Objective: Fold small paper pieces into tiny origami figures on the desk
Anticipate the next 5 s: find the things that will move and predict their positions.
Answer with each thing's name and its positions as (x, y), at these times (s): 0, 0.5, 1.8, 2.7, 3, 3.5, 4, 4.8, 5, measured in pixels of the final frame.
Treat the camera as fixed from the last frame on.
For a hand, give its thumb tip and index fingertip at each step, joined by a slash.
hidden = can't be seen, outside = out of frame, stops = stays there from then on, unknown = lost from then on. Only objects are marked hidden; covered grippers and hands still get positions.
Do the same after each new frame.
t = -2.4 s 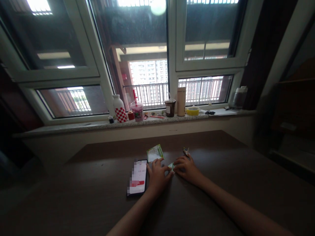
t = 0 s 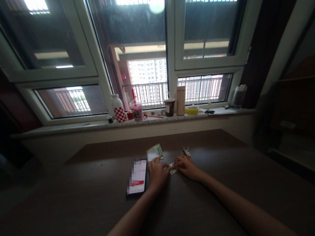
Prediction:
right hand: (175, 169)/(172, 169) (175, 168)/(172, 167) (175, 166)/(174, 166) (174, 166)/(174, 165) (176, 164)/(175, 165) (177, 172)/(175, 171) (178, 167)/(175, 167) (176, 165)/(177, 164) (176, 165)/(176, 164)

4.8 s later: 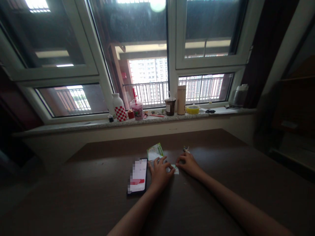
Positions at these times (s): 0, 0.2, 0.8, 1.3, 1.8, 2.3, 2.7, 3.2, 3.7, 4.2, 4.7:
right hand: (177, 164)/(177, 163) (176, 164)/(177, 163) (179, 161)/(179, 161) (177, 164)/(177, 163) (178, 162)/(178, 163) (176, 165)/(177, 162) (175, 168)/(178, 164) (173, 172)/(177, 164) (176, 167)/(176, 167) (176, 164)/(175, 164) (177, 162)/(175, 160)

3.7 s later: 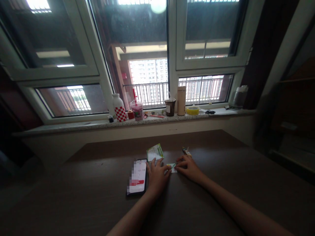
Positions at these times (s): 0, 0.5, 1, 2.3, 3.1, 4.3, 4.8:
right hand: (176, 168)/(175, 168) (176, 164)/(175, 164) (176, 163)/(175, 161) (176, 173)/(176, 164) (176, 169)/(175, 169) (176, 166)/(173, 163) (176, 170)/(173, 162)

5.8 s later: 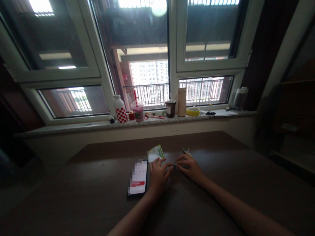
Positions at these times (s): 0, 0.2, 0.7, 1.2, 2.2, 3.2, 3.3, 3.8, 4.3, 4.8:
left hand: (171, 168)/(172, 165) (170, 168)/(170, 161) (169, 170)/(171, 165) (171, 172)/(171, 170) (172, 173)/(173, 169) (174, 172)/(174, 171) stops

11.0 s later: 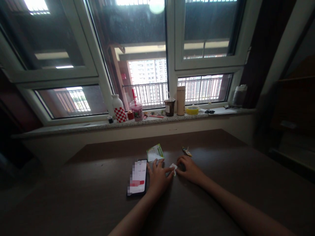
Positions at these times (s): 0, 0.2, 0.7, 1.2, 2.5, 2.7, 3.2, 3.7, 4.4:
right hand: (177, 169)/(177, 166) (177, 169)/(178, 166) (178, 164)/(178, 164) (178, 166)/(178, 165) (176, 174)/(174, 167) (178, 171)/(174, 166) (178, 169)/(174, 166) (176, 170)/(174, 172) (175, 170)/(175, 172)

